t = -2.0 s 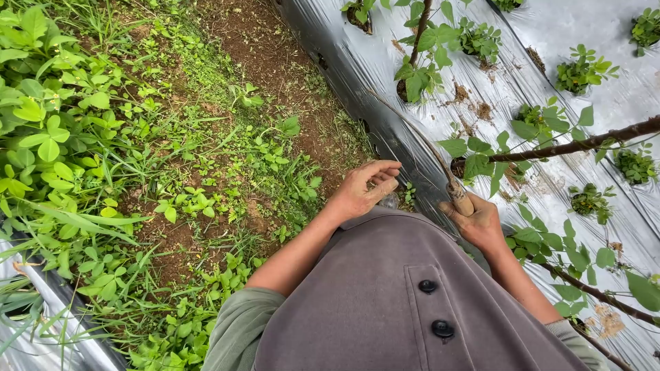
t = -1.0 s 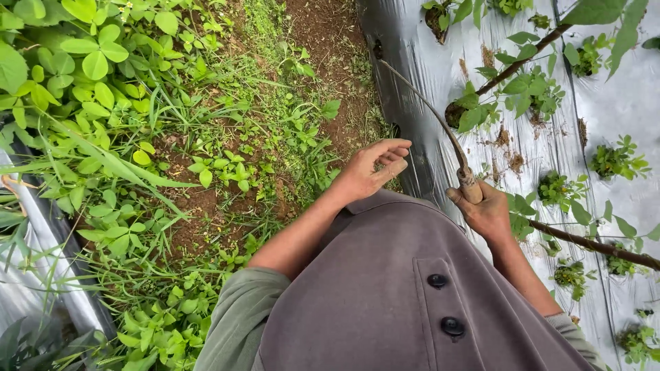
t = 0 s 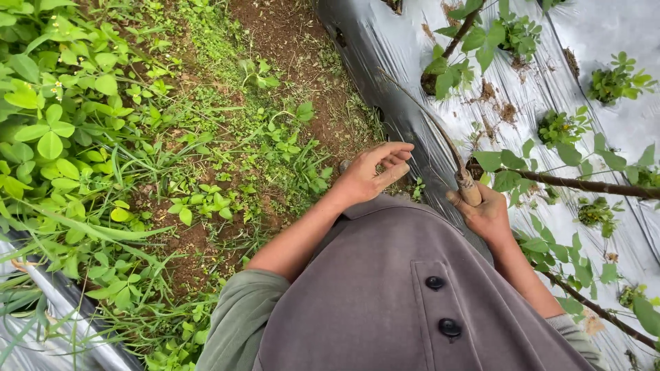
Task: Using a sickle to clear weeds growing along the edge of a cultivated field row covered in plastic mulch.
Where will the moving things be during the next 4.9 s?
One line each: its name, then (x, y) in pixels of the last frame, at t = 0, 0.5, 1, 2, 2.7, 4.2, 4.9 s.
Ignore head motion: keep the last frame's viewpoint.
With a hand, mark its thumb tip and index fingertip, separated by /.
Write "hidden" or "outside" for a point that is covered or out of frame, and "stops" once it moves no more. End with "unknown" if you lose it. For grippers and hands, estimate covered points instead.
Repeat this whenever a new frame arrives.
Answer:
curved sickle with wooden handle: (453, 151) (518, 203) (544, 253) (541, 342) outside outside outside
left hand: (407, 169)/(411, 147) (499, 225)/(504, 203) (519, 255)/(530, 234) (530, 334)/(544, 321) outside outside outside
right hand: (449, 196)/(464, 202) (503, 245)/(517, 253) (500, 280)/(510, 293) (489, 345)/(489, 357) outside outside outside

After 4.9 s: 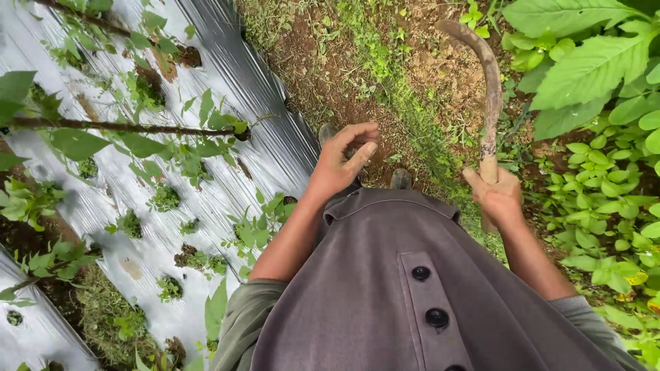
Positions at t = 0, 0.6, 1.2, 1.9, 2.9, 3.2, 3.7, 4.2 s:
curved sickle with wooden handle: (491, 122) (408, 50) outside outside outside outside outside outside
left hand: (374, 147)/(376, 127) outside outside outside outside outside outside outside
right hand: (468, 169)/(475, 181) (376, 103)/(390, 114) (363, 20)/(378, 38) outside outside outside outside outside

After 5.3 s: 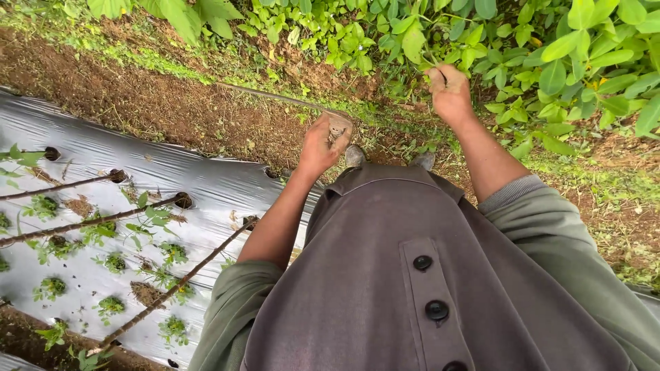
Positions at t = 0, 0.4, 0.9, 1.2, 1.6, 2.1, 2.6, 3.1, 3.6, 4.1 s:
curved sickle with wooden handle: (315, 108) (349, 115) (338, 121) (332, 88) (333, 105) (452, 109) (522, 119) (543, 134) (494, 123) (485, 124)
left hand: (352, 131)/(343, 126) (343, 148)/(332, 144) (317, 160)/(309, 161) (311, 128)/(302, 128) (306, 142)/(297, 141) (430, 131)/(426, 114) (514, 169)/(512, 120) (454, 97)/(460, 75) (397, 97)/(404, 88) (409, 100)/(413, 99)
right hand: (430, 73)/(423, 71) (444, 93)/(440, 86) (446, 78)/(434, 84) (441, 88)/(442, 77) (433, 112)/(436, 104) (411, 142)/(409, 128) (483, 160)/(480, 155) (524, 175)/(531, 183) (494, 161)/(504, 173) (500, 163)/(505, 165)

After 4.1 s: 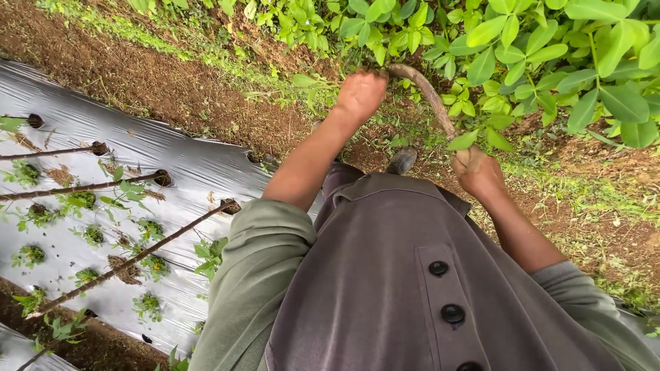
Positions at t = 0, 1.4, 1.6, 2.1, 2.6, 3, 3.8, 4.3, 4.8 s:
curved sickle with wooden handle: (443, 118) (492, 131) (475, 109) (469, 102) (449, 90) (445, 90) (461, 112) (453, 100) (425, 85)
bunch of leafy weed stems: (338, 85) (343, 79) (343, 76) (342, 68) (347, 68) (348, 58) (321, 70) (333, 67) (318, 51)
left hand: (369, 88)/(375, 88) (378, 58)/(397, 35) (389, 52)/(388, 24) (382, 52)/(380, 55) (382, 54)/(397, 25) (396, 52)/(394, 50) (371, 57)/(362, 66) (362, 72)/(380, 59) (349, 57)/(352, 59)
right hand: (455, 160)/(461, 162) (475, 168)/(481, 177) (463, 157)/(466, 162) (452, 139)/(459, 145) (435, 132)/(438, 137) (435, 134)/(437, 142) (456, 161)/(456, 167) (441, 145)/(441, 154) (411, 133)/(410, 137)

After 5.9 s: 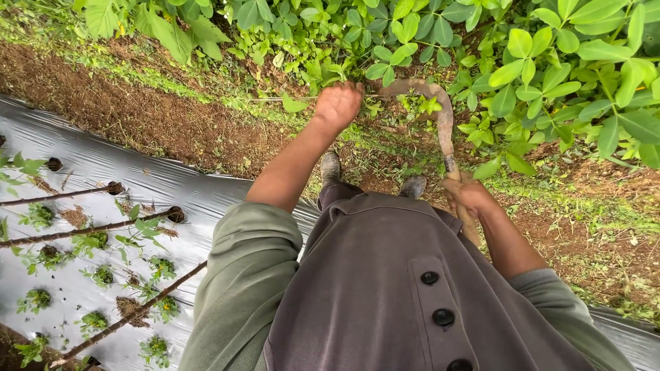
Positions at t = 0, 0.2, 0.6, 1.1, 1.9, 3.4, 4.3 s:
curved sickle with wooden handle: (445, 141) (450, 141) (443, 124) (427, 136) (404, 142) (386, 135) (406, 155)
bunch of leafy weed stems: (323, 91) (330, 96) (341, 108) (317, 93) (302, 90) (318, 54) (314, 94)
left hand: (360, 92)/(349, 96) (357, 116)/(356, 113) (362, 132)/(368, 126) (310, 129)/(325, 97) (301, 109)/(301, 113) (333, 63)/(363, 54) (320, 116)/(324, 109)
right hand: (444, 182)/(445, 188) (445, 187)/(445, 192) (430, 166)/(430, 172) (410, 176)/(407, 177) (379, 173)/(377, 176) (363, 170)/(368, 173) (382, 188)/(381, 191)

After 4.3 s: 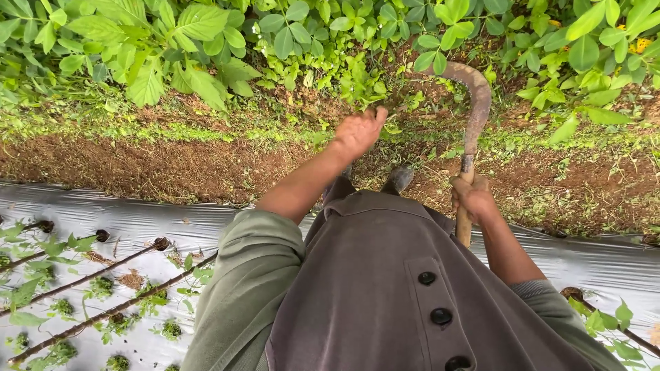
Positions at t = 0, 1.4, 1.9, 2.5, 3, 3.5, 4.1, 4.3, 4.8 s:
curved sickle with wooden handle: (471, 139) (459, 134) (455, 137) (421, 117) (419, 124) (451, 137) (454, 129) (456, 125) (472, 97)
bunch of leafy weed stems: (361, 103) (335, 124) (337, 141) (318, 97) (317, 87) (326, 103) (344, 139) (362, 131) (396, 114)
left hand: (373, 124)/(374, 116) (350, 130)/(357, 132) (357, 134)/(358, 134) (343, 91)/(365, 75) (346, 92)/(344, 93) (343, 94)/(342, 96) (347, 139)/(338, 152) (351, 121)/(359, 155) (404, 97)/(377, 109)
right hand: (453, 180)/(453, 183) (451, 173)/(451, 179) (450, 179)/(447, 183) (417, 160)/(418, 158) (423, 166)/(424, 168) (447, 176)/(446, 181) (450, 172)/(449, 176) (455, 168)/(454, 172) (488, 140)/(487, 140)

